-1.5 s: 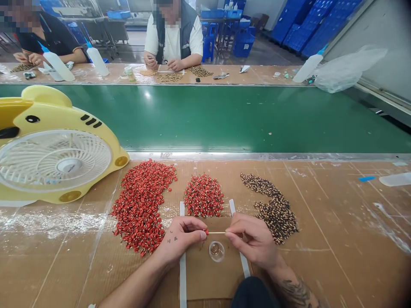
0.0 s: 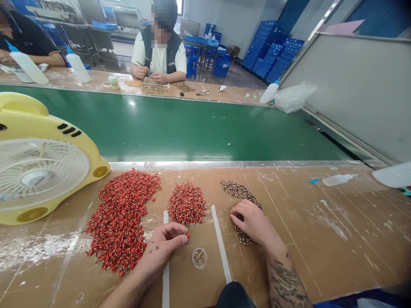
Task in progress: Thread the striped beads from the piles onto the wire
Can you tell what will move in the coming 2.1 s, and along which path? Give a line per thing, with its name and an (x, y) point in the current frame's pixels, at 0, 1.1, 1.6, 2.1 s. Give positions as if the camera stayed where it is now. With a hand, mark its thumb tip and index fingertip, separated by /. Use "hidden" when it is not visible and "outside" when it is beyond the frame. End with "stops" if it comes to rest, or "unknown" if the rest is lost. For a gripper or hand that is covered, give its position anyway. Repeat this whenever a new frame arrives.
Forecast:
dark striped bead: hidden (198, 229) (186, 236) (186, 238)
right hand: (234, 214)/(233, 219) (199, 228)/(198, 229) (187, 240)/(186, 240) (188, 237)/(183, 240)

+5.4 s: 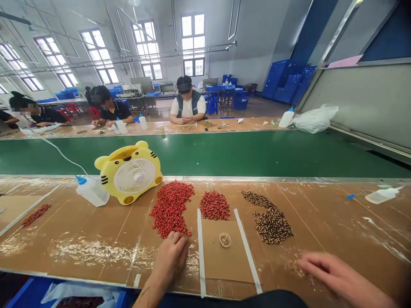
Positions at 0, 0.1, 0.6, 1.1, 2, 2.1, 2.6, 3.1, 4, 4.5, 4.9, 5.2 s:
thin wooden stick: (225, 239) (225, 239) (227, 237) (227, 240) (226, 238) (228, 239) (230, 219) (229, 220) (226, 238) stops
dark striped bead: hidden hidden hidden hidden hidden hidden hidden hidden hidden hidden (229, 211) (220, 211)
left hand: (185, 243)/(189, 245) (190, 233)/(192, 237) (191, 230)/(192, 234) (197, 222)/(202, 224) (219, 217)/(222, 217) (220, 218)/(221, 217) (222, 222)/(223, 222) (223, 221)/(223, 222) (220, 219)/(221, 219) (221, 219)/(221, 218) (220, 217)/(220, 217) (217, 215)/(219, 216)
right hand: (293, 255)/(304, 272) (264, 233)/(271, 248) (228, 230)/(230, 237) (229, 234)/(229, 240) (229, 232)/(230, 237) (230, 231)/(233, 238) (236, 215)/(234, 215) (232, 213)/(237, 222) (259, 214)/(257, 217) (259, 217)/(257, 222) (232, 212)/(229, 214) (221, 211)/(221, 212)

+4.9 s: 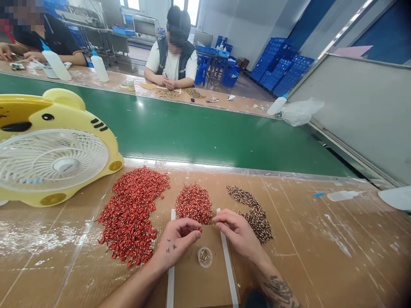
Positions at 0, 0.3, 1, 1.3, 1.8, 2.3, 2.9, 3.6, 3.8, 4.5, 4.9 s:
red bead: (200, 229) (199, 226) (198, 226) (200, 227) (201, 230) (198, 221) hidden hidden hidden hidden hidden
dark striped bead: (214, 221) (202, 222) (199, 226) (201, 227) (202, 230) (199, 221) hidden hidden hidden hidden hidden
left hand: (201, 233)/(202, 231) (198, 229)/(200, 228) (196, 229)/(201, 230) (195, 229)/(203, 229) (198, 233)/(201, 236) (192, 221)/(196, 224) (157, 240)/(162, 239) (149, 257)/(151, 263) (157, 258)/(158, 263) (190, 250)/(189, 251) (206, 226)/(203, 226)
right hand: (218, 223)/(213, 225) (204, 223)/(203, 223) (201, 229)/(197, 230) (202, 228)/(200, 229) (203, 231)/(201, 233) (201, 221)/(198, 219) (213, 245)/(210, 243) (209, 249)/(208, 256) (209, 249)/(209, 255) (212, 255)/(213, 261) (212, 250)/(215, 257)

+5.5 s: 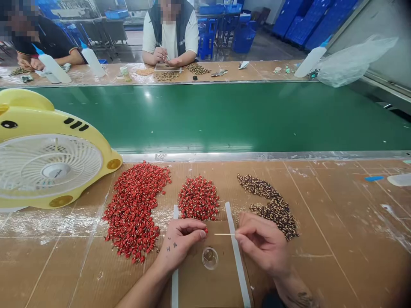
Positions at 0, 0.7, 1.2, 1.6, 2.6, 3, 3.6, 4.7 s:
thin wooden stick: (225, 234) (218, 232) (220, 234) (210, 258) (216, 229) (213, 254) (209, 257) (209, 257)
red bead: (205, 230) (206, 231) (204, 227) (201, 224) (205, 228) (202, 227) stops
left hand: (205, 233)/(206, 229) (207, 233)/(206, 228) (205, 229)/(203, 226) (201, 226)/(201, 224) (204, 230)/(202, 229) (202, 227)/(200, 224) (200, 226)/(198, 222) (198, 227)/(199, 225)
right hand: (239, 234)/(240, 242) (230, 234)/(230, 241) (231, 232)/(236, 243) (216, 257)/(221, 265) (225, 227)/(231, 238) (219, 250)/(229, 251) (256, 209)/(252, 213) (206, 228)/(204, 229)

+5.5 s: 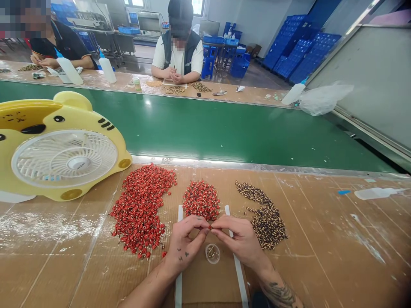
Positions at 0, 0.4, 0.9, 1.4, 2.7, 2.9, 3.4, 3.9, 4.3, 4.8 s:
red bead: hidden hidden hidden hidden hidden hidden hidden hidden (199, 245) (204, 233)
left hand: (207, 229)/(211, 231) (206, 229)/(211, 229) (207, 231)/(211, 231) (207, 234)/(211, 237) (156, 240)/(160, 243) (163, 259)/(167, 260) (168, 268)/(173, 272) (177, 261)/(179, 271) (199, 249)/(199, 245) (205, 234)/(204, 228)
right hand: (213, 230)/(210, 231) (211, 228)/(210, 229) (213, 229)/(210, 230) (212, 233)/(212, 237) (223, 231)/(218, 234) (220, 238)/(216, 241) (217, 247)/(215, 251) (218, 245)/(218, 251) stops

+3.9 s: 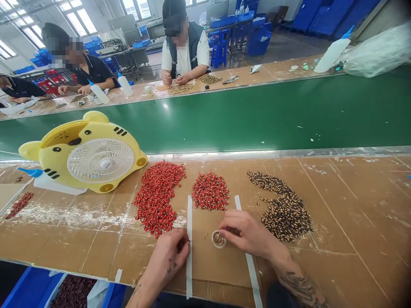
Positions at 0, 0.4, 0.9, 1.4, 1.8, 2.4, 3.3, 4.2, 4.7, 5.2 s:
thin wooden stick: (219, 236) (219, 236) (219, 234) (224, 221) (220, 219) (227, 224) hidden hidden hidden hidden
red bead: hidden (203, 229) (208, 219) (211, 220) (212, 220) (211, 218) (164, 274) (188, 235) (198, 229) (203, 232)
dark striped bead: hidden hidden hidden hidden hidden hidden hidden (190, 235) (199, 229) (205, 232)
left hand: (186, 242)/(188, 250) (202, 231)/(204, 229) (208, 219)/(209, 215) (211, 220)/(211, 218) (212, 221)/(213, 218) (212, 221)/(212, 217) (162, 277)/(166, 273) (187, 240)/(189, 237) (196, 233)/(200, 229) (202, 234)/(203, 233)
right hand: (222, 230)/(223, 236) (222, 232)/(225, 239) (221, 231)/(225, 238) (234, 218)/(232, 223) (230, 218)/(228, 222) (231, 217)/(243, 229) (173, 230)/(173, 240) (190, 235)/(187, 234) (198, 230)/(194, 230) (204, 231)/(205, 234)

